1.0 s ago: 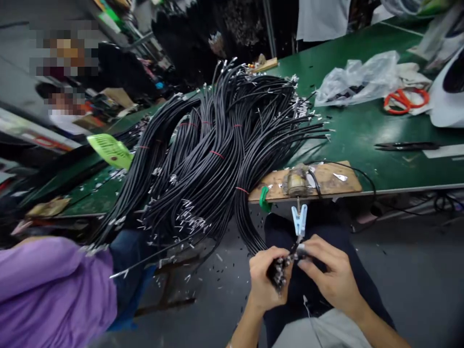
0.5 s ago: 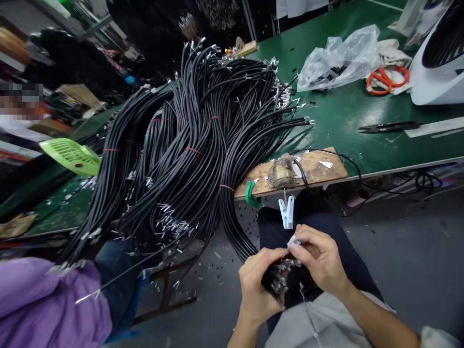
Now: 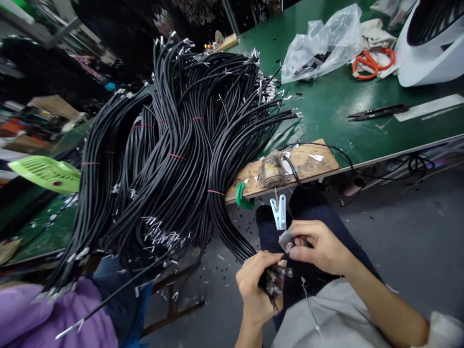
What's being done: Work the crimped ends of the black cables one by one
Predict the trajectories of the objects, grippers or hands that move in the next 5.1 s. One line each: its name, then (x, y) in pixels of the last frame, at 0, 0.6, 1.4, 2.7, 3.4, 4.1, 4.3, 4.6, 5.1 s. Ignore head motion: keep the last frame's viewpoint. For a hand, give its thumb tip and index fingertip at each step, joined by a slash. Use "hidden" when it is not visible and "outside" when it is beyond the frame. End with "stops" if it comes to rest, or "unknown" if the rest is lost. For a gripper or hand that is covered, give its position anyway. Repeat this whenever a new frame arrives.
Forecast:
small dark metal snips: (303, 242) hidden hidden (301, 238) hidden hidden (305, 257) (315, 256) (307, 253)
left hand: (279, 266)/(284, 261) (279, 264)/(281, 262) (280, 259)/(282, 272) (284, 250)/(282, 250) (282, 237)/(282, 238) (288, 259)/(288, 254) (285, 262)/(284, 258) (283, 265)/(287, 263) (287, 279)/(289, 253)
right hand: (284, 243)/(286, 250) (288, 242)/(284, 246) (287, 257)/(303, 249) (282, 199)/(282, 216) (289, 192)/(274, 209) (301, 253)/(304, 253) (288, 270)/(291, 261) (291, 259)/(293, 262) (288, 244)/(298, 262)

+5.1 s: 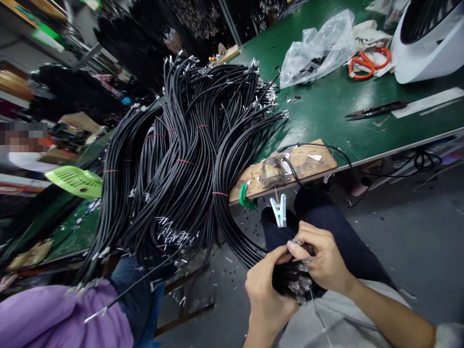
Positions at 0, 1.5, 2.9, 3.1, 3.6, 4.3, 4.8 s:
small dark metal snips: (307, 249) hidden hidden hidden hidden (297, 246) (301, 239)
left hand: (289, 276)/(290, 250) (283, 258)/(287, 265) (284, 253)/(289, 266) (284, 253)/(286, 269) (280, 247)/(286, 260) (288, 250)/(287, 253) (282, 236)/(280, 238)
right hand: (289, 241)/(299, 258) (295, 247)/(294, 231) (297, 242)/(294, 231) (292, 256)/(296, 236) (293, 245)/(295, 234) (284, 231)/(298, 240) (279, 194)/(268, 209)

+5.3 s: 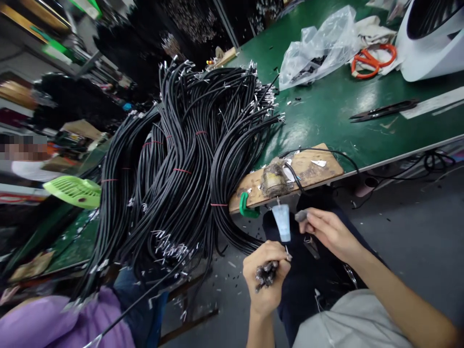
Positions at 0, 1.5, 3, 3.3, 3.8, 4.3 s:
small dark metal snips: (311, 246) (314, 252) (309, 257) (297, 279) (303, 250) hidden
left hand: (289, 258)/(292, 262) (299, 272)/(302, 275) (283, 267)/(287, 283) (292, 277)/(292, 283) (289, 261)/(284, 263) (291, 247)/(289, 249)
right hand: (308, 215)/(300, 223) (295, 254)/(299, 250) (293, 264)/(289, 255) (297, 278)/(301, 287) (281, 213)/(290, 231) (285, 203)/(277, 227)

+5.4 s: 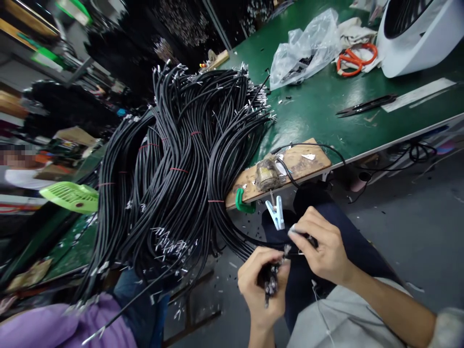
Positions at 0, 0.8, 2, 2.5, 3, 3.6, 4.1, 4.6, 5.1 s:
small dark metal snips: (310, 240) (309, 246) (315, 253) (305, 243) (305, 238) (307, 244) (308, 248) hidden hidden
left hand: (284, 260)/(284, 260) (289, 258)/(291, 256) (280, 251)/(286, 268) (282, 248)/(286, 266) (268, 249)/(274, 257) (283, 235)/(283, 239) (293, 249)/(295, 246) (287, 245)/(287, 249) (290, 250)/(294, 259)
right hand: (291, 235)/(292, 242) (290, 227)/(294, 236) (289, 249)/(301, 253) (286, 249)/(292, 255) (282, 204)/(284, 223) (279, 193)/(270, 214) (293, 246)/(296, 245) (289, 233)/(288, 241) (291, 245)/(304, 232)

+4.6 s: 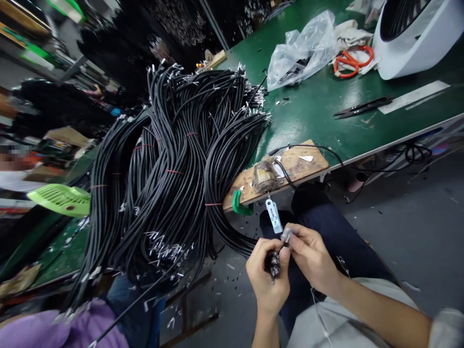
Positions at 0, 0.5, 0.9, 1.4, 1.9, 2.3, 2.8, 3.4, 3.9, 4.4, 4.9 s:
small dark metal snips: hidden hidden hidden hidden hidden hidden (300, 280) (299, 245) (303, 242) (305, 239) (320, 248)
left hand: (285, 249)/(285, 252) (288, 253)/(292, 263) (294, 244)/(294, 250) (294, 244)/(297, 244) (291, 249)/(296, 259) (291, 250)/(293, 250) (291, 276)/(293, 281) (286, 252)/(281, 255) (282, 236)/(276, 242) (280, 250)/(281, 251) (291, 250)/(292, 251)
right hand: (287, 236)/(286, 245) (289, 248)/(302, 235) (302, 239)/(308, 226) (304, 235)/(303, 226) (293, 246)/(302, 231) (303, 247)/(307, 235) (295, 276)/(302, 286) (277, 213)/(285, 228) (274, 199)/(264, 217) (294, 216)/(288, 223) (309, 248)/(309, 247)

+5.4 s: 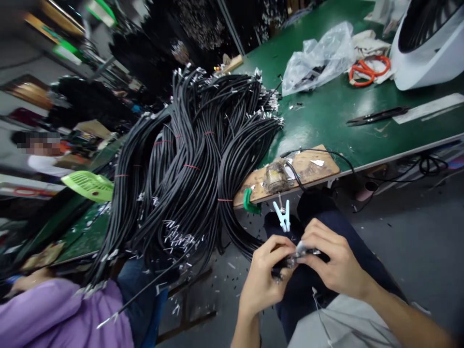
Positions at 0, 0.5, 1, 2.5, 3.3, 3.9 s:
left hand: (292, 264)/(301, 262) (303, 273)/(297, 247) (300, 273)/(301, 258) (285, 251)/(292, 262) (287, 249)/(292, 256) (290, 251)/(295, 255)
right hand: (299, 252)/(302, 257) (301, 267)/(291, 262) (295, 241)/(305, 253) (295, 244)/(293, 249) (299, 242)/(299, 250) (305, 245)/(295, 246)

